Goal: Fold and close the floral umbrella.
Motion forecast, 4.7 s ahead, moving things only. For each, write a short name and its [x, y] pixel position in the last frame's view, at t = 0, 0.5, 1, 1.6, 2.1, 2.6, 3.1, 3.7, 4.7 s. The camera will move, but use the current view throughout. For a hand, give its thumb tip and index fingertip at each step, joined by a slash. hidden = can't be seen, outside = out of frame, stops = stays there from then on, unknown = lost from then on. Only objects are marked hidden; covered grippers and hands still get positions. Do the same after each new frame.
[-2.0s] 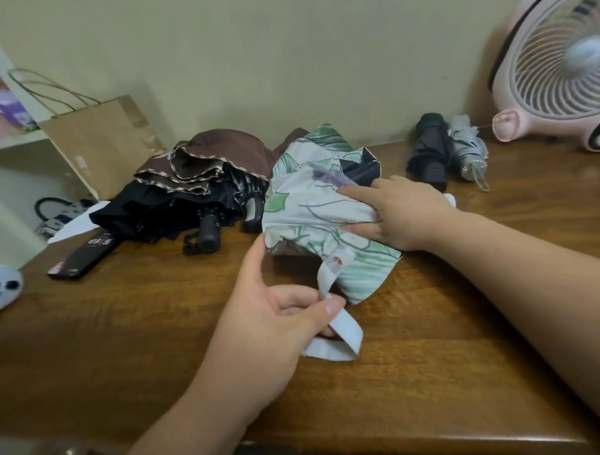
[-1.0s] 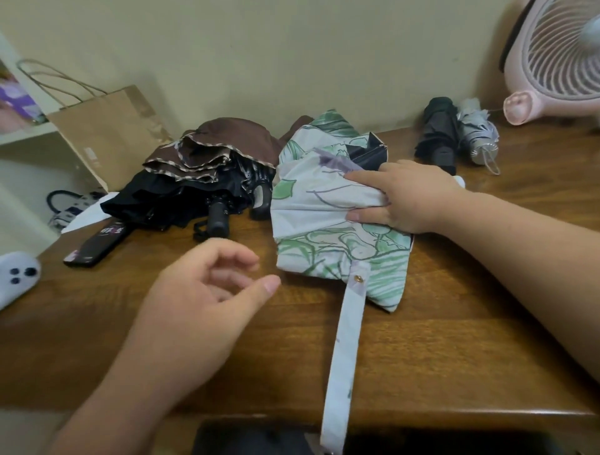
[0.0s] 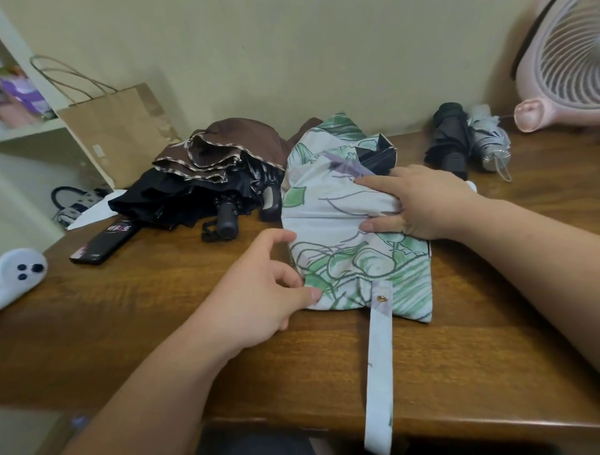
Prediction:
left hand: [322, 288]/[298, 230] [345, 285]/[363, 202] [326, 309]/[357, 222] [319, 318]/[358, 224] [345, 274]/[360, 214] [348, 307]/[363, 207] [344, 294]/[364, 215] [333, 216]/[301, 134] [330, 264]/[336, 193]
right hand: [361, 222]/[353, 176] [362, 229]/[353, 174] [374, 201]/[384, 146] [420, 320]/[414, 248] [439, 323]/[421, 305] [343, 269]/[334, 215] [402, 133]/[405, 124] [386, 166]/[387, 129] [361, 202]/[368, 179]

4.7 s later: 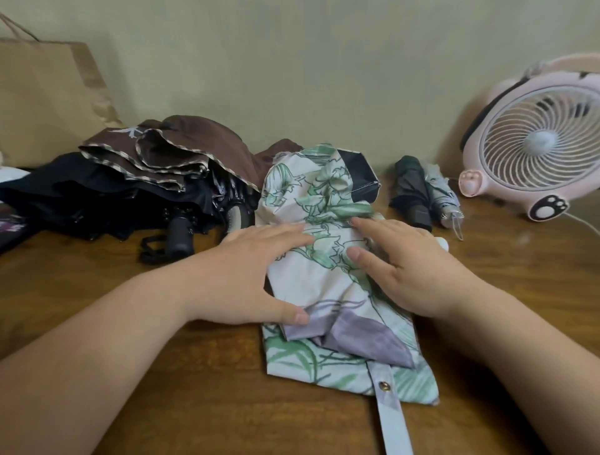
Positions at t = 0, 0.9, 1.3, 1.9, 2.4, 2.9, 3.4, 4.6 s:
white and green floral umbrella: [328, 258] [340, 260] [342, 262] [343, 264] [342, 263] [339, 264] [330, 255] [330, 242]
left hand: [315, 316]/[321, 231] [313, 344]/[345, 263] [300, 352]/[303, 304] [300, 334]/[283, 315] [331, 324]/[357, 278] [323, 370]/[341, 240] [335, 339]/[339, 228] [309, 244]/[287, 242]
right hand: [352, 248]/[350, 219] [389, 347]/[402, 260] [419, 320]/[427, 267] [419, 348]/[413, 316] [402, 356]/[407, 335] [413, 342]/[412, 337] [336, 263]/[335, 228] [306, 313]/[304, 248]

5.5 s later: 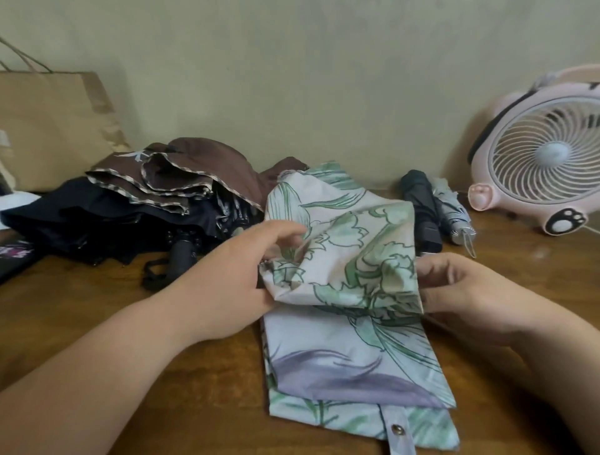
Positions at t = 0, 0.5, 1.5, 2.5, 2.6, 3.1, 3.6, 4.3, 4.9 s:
white and green floral umbrella: [342, 277] [345, 278] [345, 282] [348, 285] [348, 287] [351, 283] [350, 284] [320, 283] [325, 282]
left hand: [296, 290]/[313, 237] [266, 317]/[284, 299] [345, 350]/[357, 280] [341, 352]/[358, 291] [345, 351]/[357, 289] [351, 335]/[350, 257] [352, 350]/[356, 263] [270, 270]/[255, 278] [301, 361]/[291, 358]
right hand: [394, 321]/[381, 305] [439, 286]/[441, 297] [384, 381]/[425, 343] [426, 382]/[416, 379] [416, 359]/[421, 359] [422, 368]/[414, 346] [396, 315]/[386, 297] [316, 262]/[319, 234] [320, 263]/[321, 240]

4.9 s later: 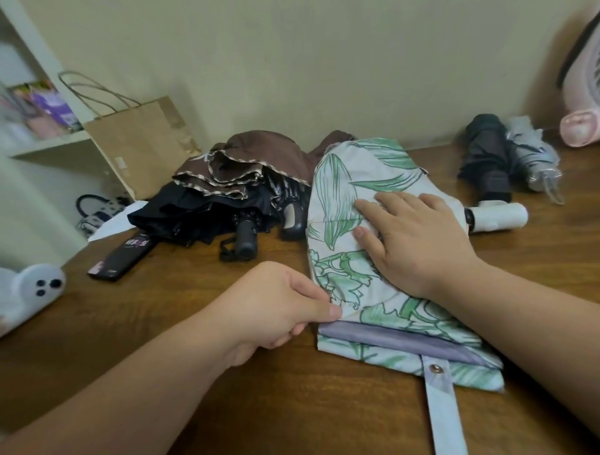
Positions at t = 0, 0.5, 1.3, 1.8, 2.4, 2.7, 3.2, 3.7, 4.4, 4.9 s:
white and green floral umbrella: [366, 242] [368, 241] [375, 239] [377, 232] [377, 233] [379, 230] [378, 228] [384, 227] [398, 235] [393, 238]
left hand: [342, 310]/[334, 308] [317, 298]/[306, 307] [381, 300]/[382, 211] [340, 150]/[301, 145] [342, 218]/[320, 171] [343, 192]/[319, 139] [337, 178]/[337, 173] [346, 218]/[339, 182] [361, 248]/[367, 218] [362, 261]/[372, 206]
right hand: [361, 225]/[364, 205] [361, 227]/[364, 207] [351, 237]/[353, 199] [349, 235]/[364, 183] [350, 248]/[398, 217] [346, 255]/[402, 239] [367, 246]/[406, 228] [427, 326]/[398, 250] [452, 294]/[464, 279] [421, 252]/[413, 226]

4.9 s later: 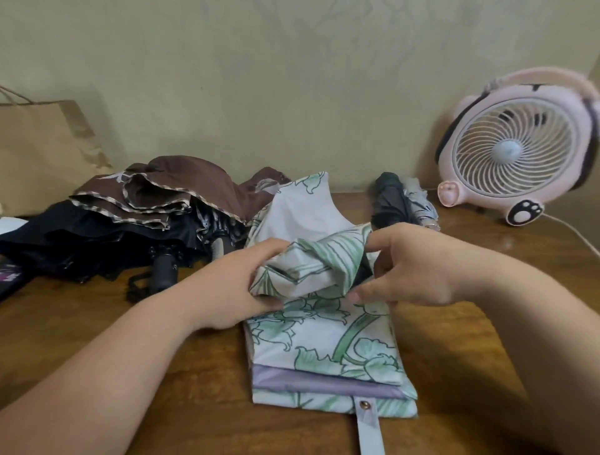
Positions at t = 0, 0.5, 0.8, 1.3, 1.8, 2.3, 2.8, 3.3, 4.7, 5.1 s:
white and green floral umbrella: [321, 281] [312, 281] [310, 287] [309, 288] [314, 284] [313, 290] [315, 284] [316, 284] [306, 283] [313, 282]
left hand: [291, 302]/[302, 250] [290, 303]/[293, 256] [276, 295]/[288, 260] [265, 285]/[264, 265] [266, 278]/[284, 267] [266, 284]/[292, 259] [256, 277]/[286, 265] [238, 323]/[287, 301] [277, 313]/[274, 330] [251, 357]/[261, 379]
right hand: [346, 298]/[339, 272] [312, 340]/[319, 301] [349, 284]/[383, 309] [328, 314]/[337, 292] [355, 285]/[344, 288] [403, 273]/[402, 286] [369, 363]/[369, 254] [368, 324]/[359, 314] [305, 263]/[311, 245] [309, 262]/[309, 245]

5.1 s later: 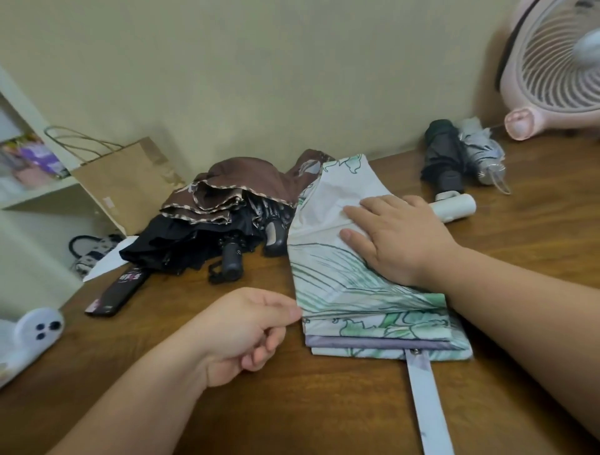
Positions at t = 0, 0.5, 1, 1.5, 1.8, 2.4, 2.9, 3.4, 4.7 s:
white and green floral umbrella: [352, 246] [352, 246] [352, 244] [354, 244] [354, 244] [361, 244] stops
left hand: [303, 315]/[309, 330] [315, 304]/[300, 322] [322, 313]/[309, 315] [316, 304]/[306, 320] [305, 307]/[303, 299] [349, 321]/[348, 323] [387, 284]/[372, 265] [399, 305]/[411, 258] [338, 243]/[303, 203]
right hand: [346, 227]/[350, 213] [339, 237]/[346, 211] [336, 248]/[346, 205] [348, 268]/[348, 193] [353, 280]/[347, 193] [355, 244]/[351, 193] [368, 273]/[364, 186] [397, 248]/[381, 178] [401, 243]/[392, 160]

